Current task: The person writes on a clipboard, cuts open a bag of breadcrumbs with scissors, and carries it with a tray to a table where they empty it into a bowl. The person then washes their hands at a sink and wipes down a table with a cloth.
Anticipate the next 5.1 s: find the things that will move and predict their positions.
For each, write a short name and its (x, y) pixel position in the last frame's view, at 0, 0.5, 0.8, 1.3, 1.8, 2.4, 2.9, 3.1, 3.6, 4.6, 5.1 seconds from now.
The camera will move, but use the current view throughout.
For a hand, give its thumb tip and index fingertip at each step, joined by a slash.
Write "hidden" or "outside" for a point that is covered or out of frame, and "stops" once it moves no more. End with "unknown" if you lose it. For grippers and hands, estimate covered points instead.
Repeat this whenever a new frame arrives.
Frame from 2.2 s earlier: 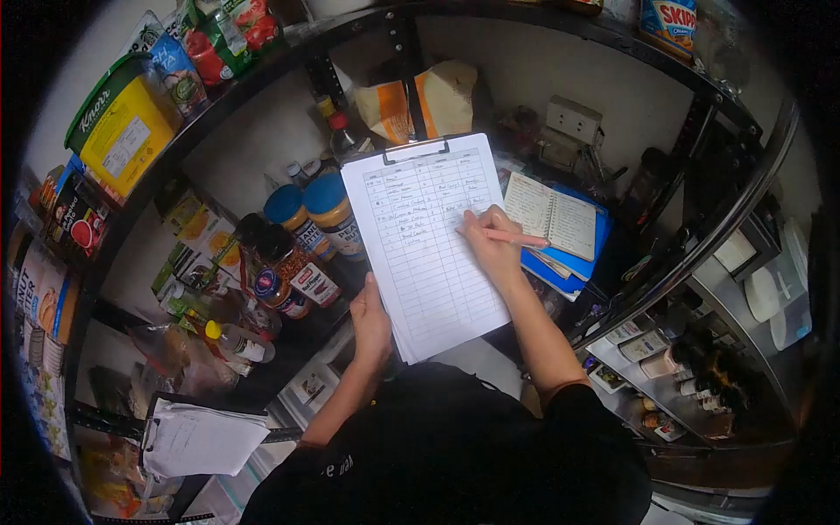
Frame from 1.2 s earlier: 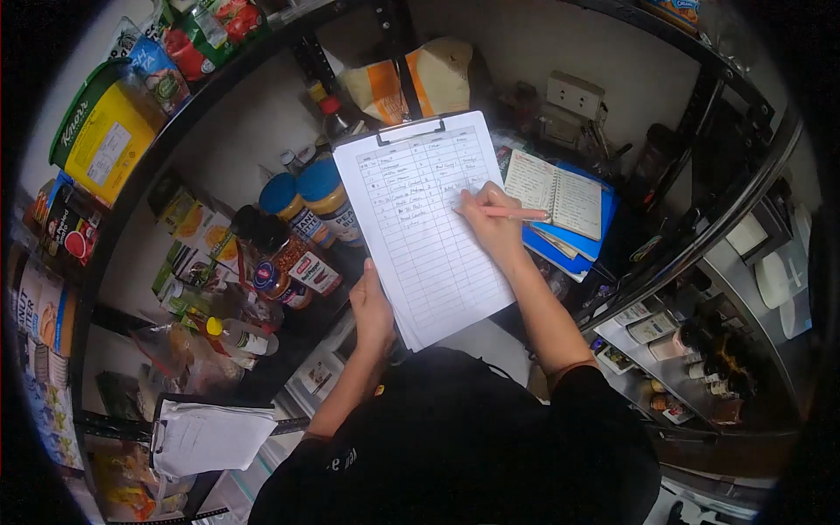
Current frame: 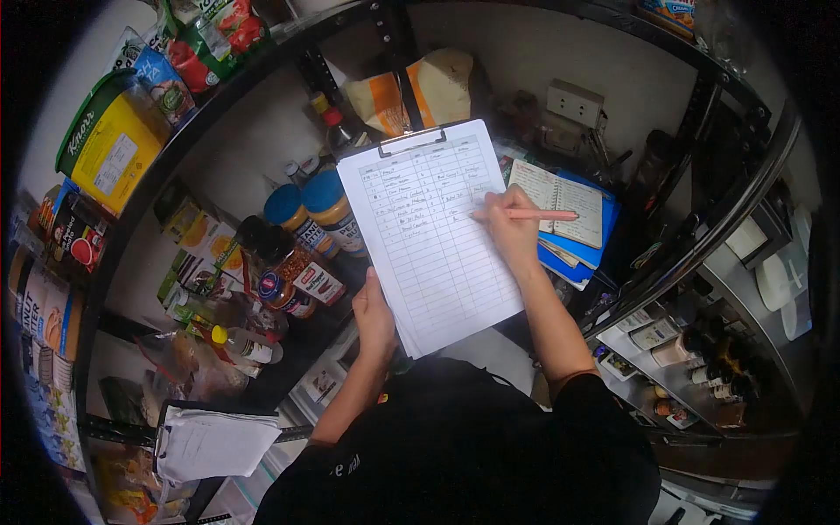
clipboard with handwritten log sheet: (430, 236) (434, 238) (431, 241) (430, 241) (431, 240) (432, 242) (432, 240) (434, 235) (412, 247) (415, 248) (418, 257)
pink pen: (528, 214) (534, 218) (532, 219) (533, 220) (533, 221) (533, 221) (530, 220) (537, 216) (543, 206) hidden hidden
left hand: (368, 270)/(397, 270) (369, 273)/(397, 271) (366, 273)/(395, 273) (369, 273)/(395, 271) (366, 274)/(394, 272) (366, 274)/(394, 272) (364, 275)/(390, 272) (367, 275)/(395, 283) (360, 275)/(392, 271) (366, 287)/(401, 277) (364, 294)/(404, 280)
right hand: (485, 195)/(495, 215) (491, 201)/(507, 218) (493, 201)/(505, 219) (490, 201)/(504, 218) (490, 202)/(503, 218) (491, 202)/(502, 218) (490, 200)/(502, 219) (503, 196)/(517, 215) (523, 182)/(523, 201) (503, 184)/(500, 174) (508, 191)/(506, 179)

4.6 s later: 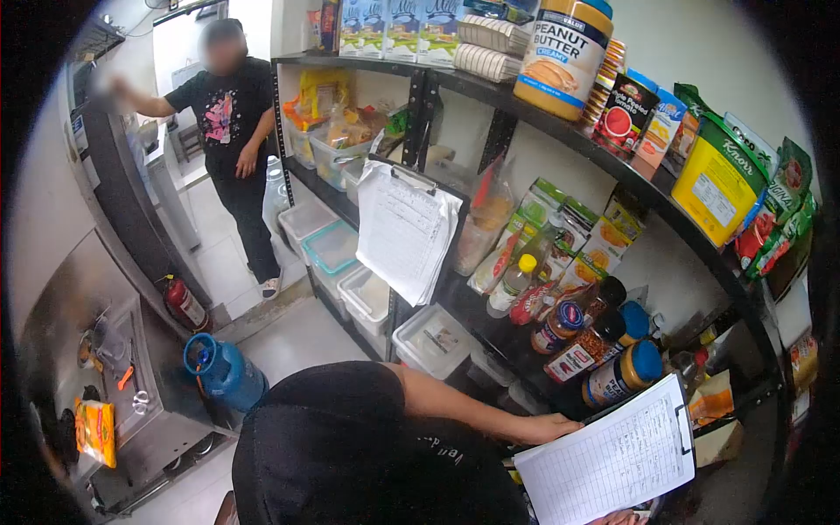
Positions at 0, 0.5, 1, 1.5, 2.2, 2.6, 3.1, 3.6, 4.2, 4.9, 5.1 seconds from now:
left hand: (586, 424)/(584, 446) (587, 428)/(585, 451) (587, 430)/(583, 458) (580, 419)/(566, 439) (583, 424)/(570, 446) (583, 433)/(575, 459) (586, 428)/(579, 461) (588, 431)/(579, 460) (583, 430)/(564, 448) (585, 424)/(573, 438) (586, 423)/(574, 441)
right hand: (637, 508)/(642, 504) (630, 513)/(637, 509) (628, 511)/(633, 510) (635, 500)/(621, 512) (637, 503)/(621, 517) (640, 506)/(621, 520) (643, 503)/(623, 514) stops

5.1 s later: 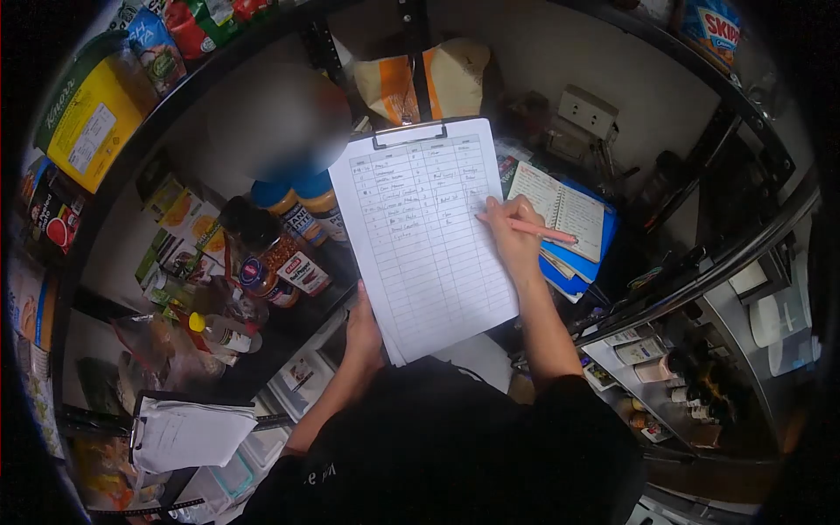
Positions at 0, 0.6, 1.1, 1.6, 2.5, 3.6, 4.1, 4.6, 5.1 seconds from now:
pink pen: (529, 227) (528, 227) (534, 225) (537, 224) (529, 225) (528, 225) (530, 224) (529, 224) (583, 228)
right hand: (488, 204)/(499, 219) (487, 204)/(498, 220) (489, 204)/(501, 224) (495, 203)/(505, 220) (487, 203)/(498, 221) (490, 201)/(501, 220) (492, 203)/(502, 220) (492, 202)/(502, 219) (549, 195)/(556, 213)

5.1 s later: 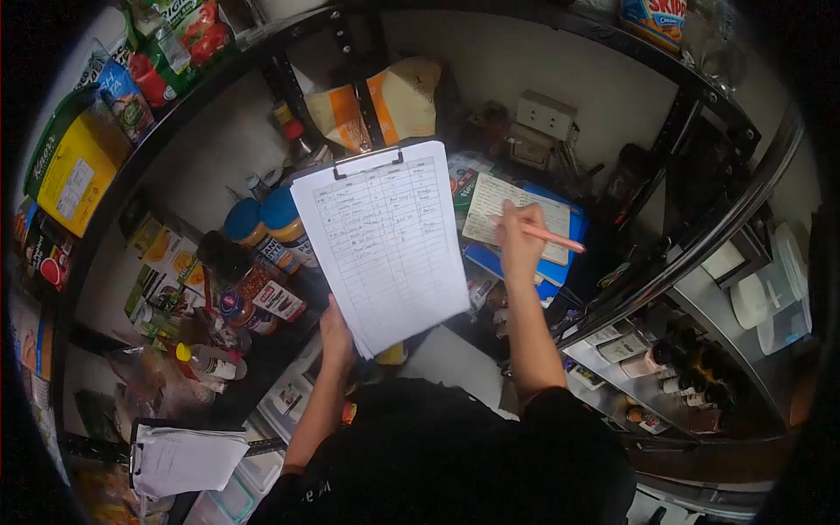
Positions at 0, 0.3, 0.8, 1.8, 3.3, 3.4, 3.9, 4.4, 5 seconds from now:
clipboard with handwritten log sheet: (383, 245) (374, 212) (382, 207) (382, 207) (382, 207) (382, 207) hidden hidden hidden
pink pen: (542, 234) (550, 270) (531, 315) (468, 263) hidden hidden hidden hidden hidden
small spiral notebook: (517, 218) (517, 218) (517, 218) (520, 215) (544, 222) (544, 222) (544, 222) hidden hidden
left hand: (331, 294)/(354, 289) (343, 290)/(356, 294) (439, 293)/(450, 289) (490, 210)/(495, 189) (473, 265)/(473, 247) (491, 320)/(495, 299) (621, 517)/(640, 502) outside outside
right hand: (504, 205)/(513, 222) (530, 245)/(535, 244) (518, 309)/(531, 311) (462, 292)/(465, 276) (375, 454)/(386, 436) outside/(468, 507) outside outside outside

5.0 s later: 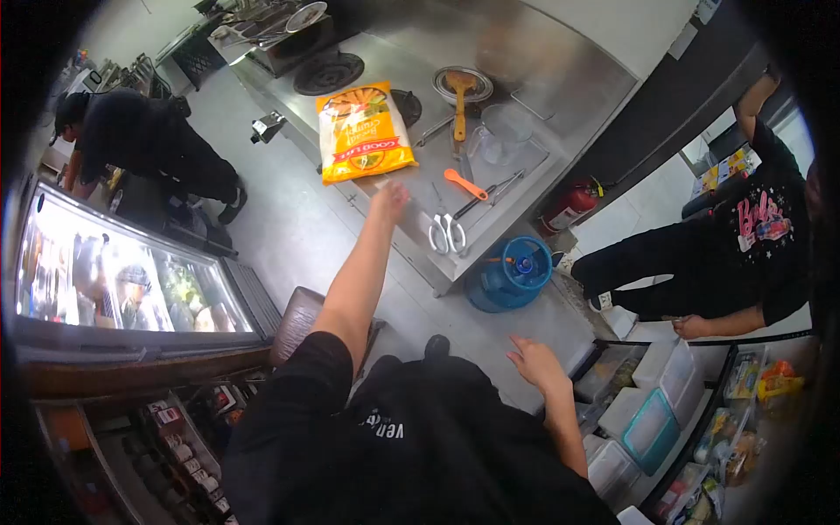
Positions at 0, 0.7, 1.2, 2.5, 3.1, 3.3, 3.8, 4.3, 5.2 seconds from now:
yellow bag of breadcrumbs: (364, 133) (353, 113) (353, 120) (402, 154) (405, 157) (403, 159) (394, 157) stops
white-handled scissors: (445, 227) (445, 227) (445, 227) (477, 126) (540, 190) (545, 182) (517, 154) (500, 142) (475, 138)
left hand: (391, 178)/(397, 181) (340, 119)/(347, 126) (321, 59)/(325, 70) (430, 112)/(427, 97) (466, 122)/(467, 118) (467, 127)/(467, 123) (460, 133)/(461, 129) (462, 128)/(460, 121) (427, 121)/(421, 119)
right hand: (508, 357)/(512, 338) (499, 362)/(505, 348) (452, 241)/(456, 235) (469, 129)/(478, 104) (536, 219)/(546, 165) (541, 212)/(555, 156) (526, 194)/(524, 131) (507, 178)/(511, 133) (468, 164)/(477, 123)

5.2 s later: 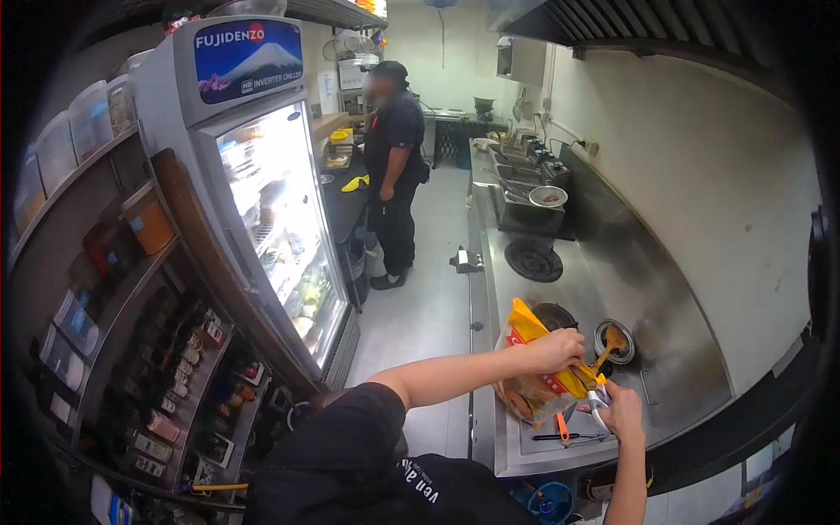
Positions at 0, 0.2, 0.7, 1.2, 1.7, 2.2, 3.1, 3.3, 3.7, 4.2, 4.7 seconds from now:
yellow bag of breadcrumbs: (542, 370) (540, 369) (552, 373) (549, 375) (540, 373) (524, 368) (520, 370) (525, 370) (536, 375) stops
white-handled scissors: (595, 398) (598, 401) (561, 457) (544, 441) stops
yellow strip of bag top: hidden hidden hidden hidden hidden hidden (493, 169) (492, 253) (542, 330) (504, 286) (508, 329)
left hand: (577, 367)/(575, 363) (579, 364)/(578, 359) (581, 348)/(582, 340) (567, 355)/(570, 348) (559, 357)/(558, 351) (563, 355)/(563, 352) (485, 173)/(501, 179) (485, 251)/(495, 253) (538, 341)/(545, 327) (509, 291)/(499, 280) (506, 334)/(505, 328)
right hand: (579, 410)/(602, 387) (583, 416)/(608, 394) (555, 461)/(568, 455) (539, 444)/(552, 440) (572, 403)/(588, 398) (539, 375)/(551, 371) (539, 370)/(544, 362) (543, 363)/(551, 359) (557, 378)/(580, 354) (582, 391)/(584, 401) (580, 395)/(583, 408)

